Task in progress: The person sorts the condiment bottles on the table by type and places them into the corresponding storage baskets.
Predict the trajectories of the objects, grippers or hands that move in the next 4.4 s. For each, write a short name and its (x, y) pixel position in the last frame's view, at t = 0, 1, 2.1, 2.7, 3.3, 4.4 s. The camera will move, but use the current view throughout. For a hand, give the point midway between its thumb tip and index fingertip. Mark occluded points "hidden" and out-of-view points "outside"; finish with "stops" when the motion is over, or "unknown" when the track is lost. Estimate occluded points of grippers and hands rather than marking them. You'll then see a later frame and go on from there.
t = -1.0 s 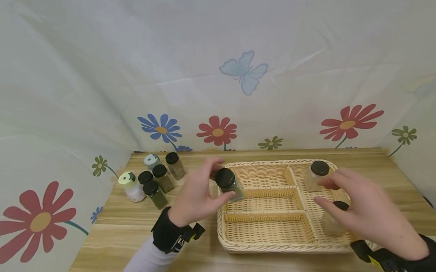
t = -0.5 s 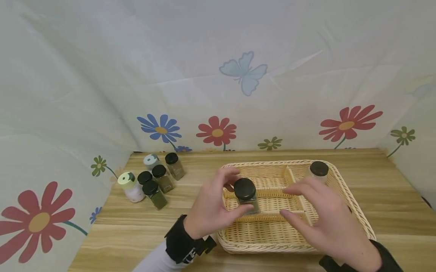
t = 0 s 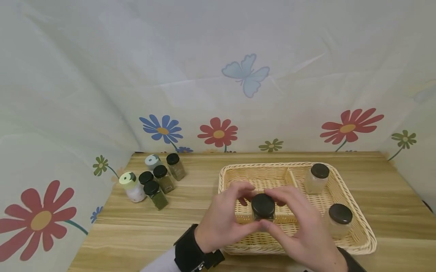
black-lidded jar of dried herbs: (263, 209) (267, 212) (275, 210) (285, 200) (292, 196) (290, 195)
black-lidded jar of green herbs: (156, 195) (156, 195) (156, 195) (156, 195) (156, 195) (165, 198)
left hand: (262, 203) (268, 206) (195, 193) (161, 192) (163, 192) (167, 190)
right hand: (263, 204) (262, 205) (271, 200) (282, 189) (290, 184) (289, 184)

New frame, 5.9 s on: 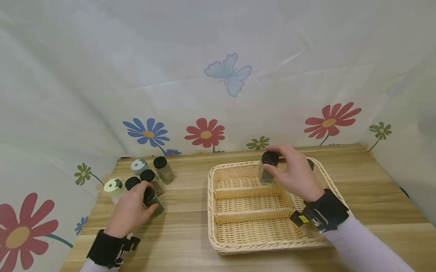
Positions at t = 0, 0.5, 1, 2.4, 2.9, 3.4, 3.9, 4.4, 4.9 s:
black-lidded jar of green herbs: (153, 201) (153, 201) (153, 201) (153, 201) (153, 201) (154, 201) (155, 199) (168, 189) (197, 191)
left hand: (160, 194) (161, 193) (161, 193) (160, 193) (159, 194) (158, 194) (162, 191) (175, 185) (206, 186)
right hand: (268, 157) (265, 159) (261, 165) (266, 164) (267, 165) (267, 165) (270, 165) (271, 171) (256, 189)

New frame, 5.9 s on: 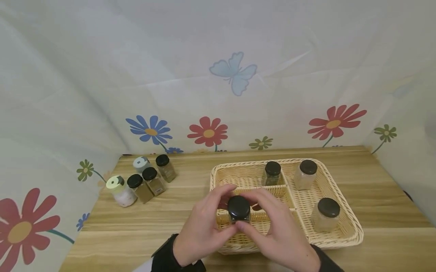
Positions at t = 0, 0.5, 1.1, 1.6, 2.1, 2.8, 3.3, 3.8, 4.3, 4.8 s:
black-lidded jar of green herbs: (239, 211) (243, 213) (244, 213) (245, 212) (245, 215) (247, 214) (247, 213) (247, 212) (248, 210) (249, 205)
black-lidded jar of light brown spice: (166, 168) (166, 168) (166, 168) (166, 168) (166, 168) (166, 168) (169, 168) (171, 172) (175, 175) (176, 176)
left hand: (243, 203) (245, 203) (247, 204) (243, 206) (219, 182) (180, 162) (175, 161) (175, 163) (180, 165) (181, 166)
right hand: (239, 206) (240, 206) (241, 206) (242, 204) (242, 205) (244, 205) (244, 204) (245, 203) (246, 201) (247, 194)

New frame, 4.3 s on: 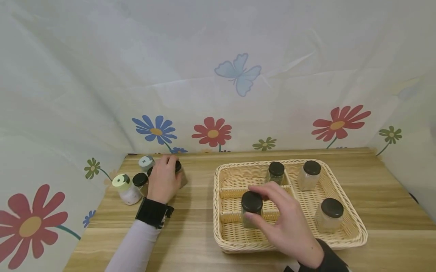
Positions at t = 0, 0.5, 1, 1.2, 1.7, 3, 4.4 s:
black-lidded jar of green herbs: (251, 209) (252, 204) (249, 189) (246, 181) (240, 170) (232, 174) (232, 175)
right hand: (249, 199) (251, 193) (249, 179) (247, 171) (241, 160) (232, 169) (232, 169)

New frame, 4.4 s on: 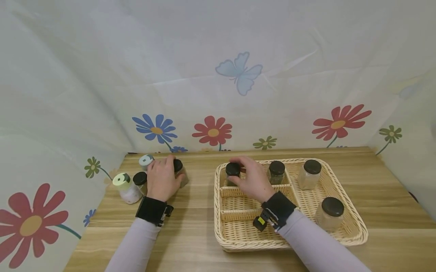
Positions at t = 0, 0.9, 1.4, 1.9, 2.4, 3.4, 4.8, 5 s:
black-lidded jar of light brown spice: (181, 172) (181, 173) (181, 172) (183, 169) (198, 174) (222, 189) (247, 211) (248, 212)
left hand: (184, 165) (184, 165) (184, 165) (188, 163) (203, 168) (225, 182) (248, 204) (249, 205)
right hand: (233, 168) (232, 168) (233, 166) (234, 166) (234, 166) (233, 177) (245, 204) (245, 205)

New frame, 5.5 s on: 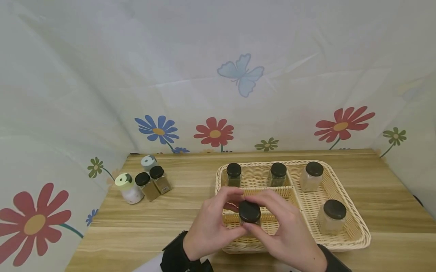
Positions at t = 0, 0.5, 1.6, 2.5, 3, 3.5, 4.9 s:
black-lidded jar of light brown spice: (249, 215) (251, 217) (251, 217) (251, 217) (252, 220) (253, 219) (266, 201)
left hand: (251, 207) (251, 209) (252, 208) (253, 208) (239, 200) (211, 177) (168, 171)
right hand: (246, 210) (245, 211) (246, 211) (245, 210) (247, 211) (248, 211) (264, 192)

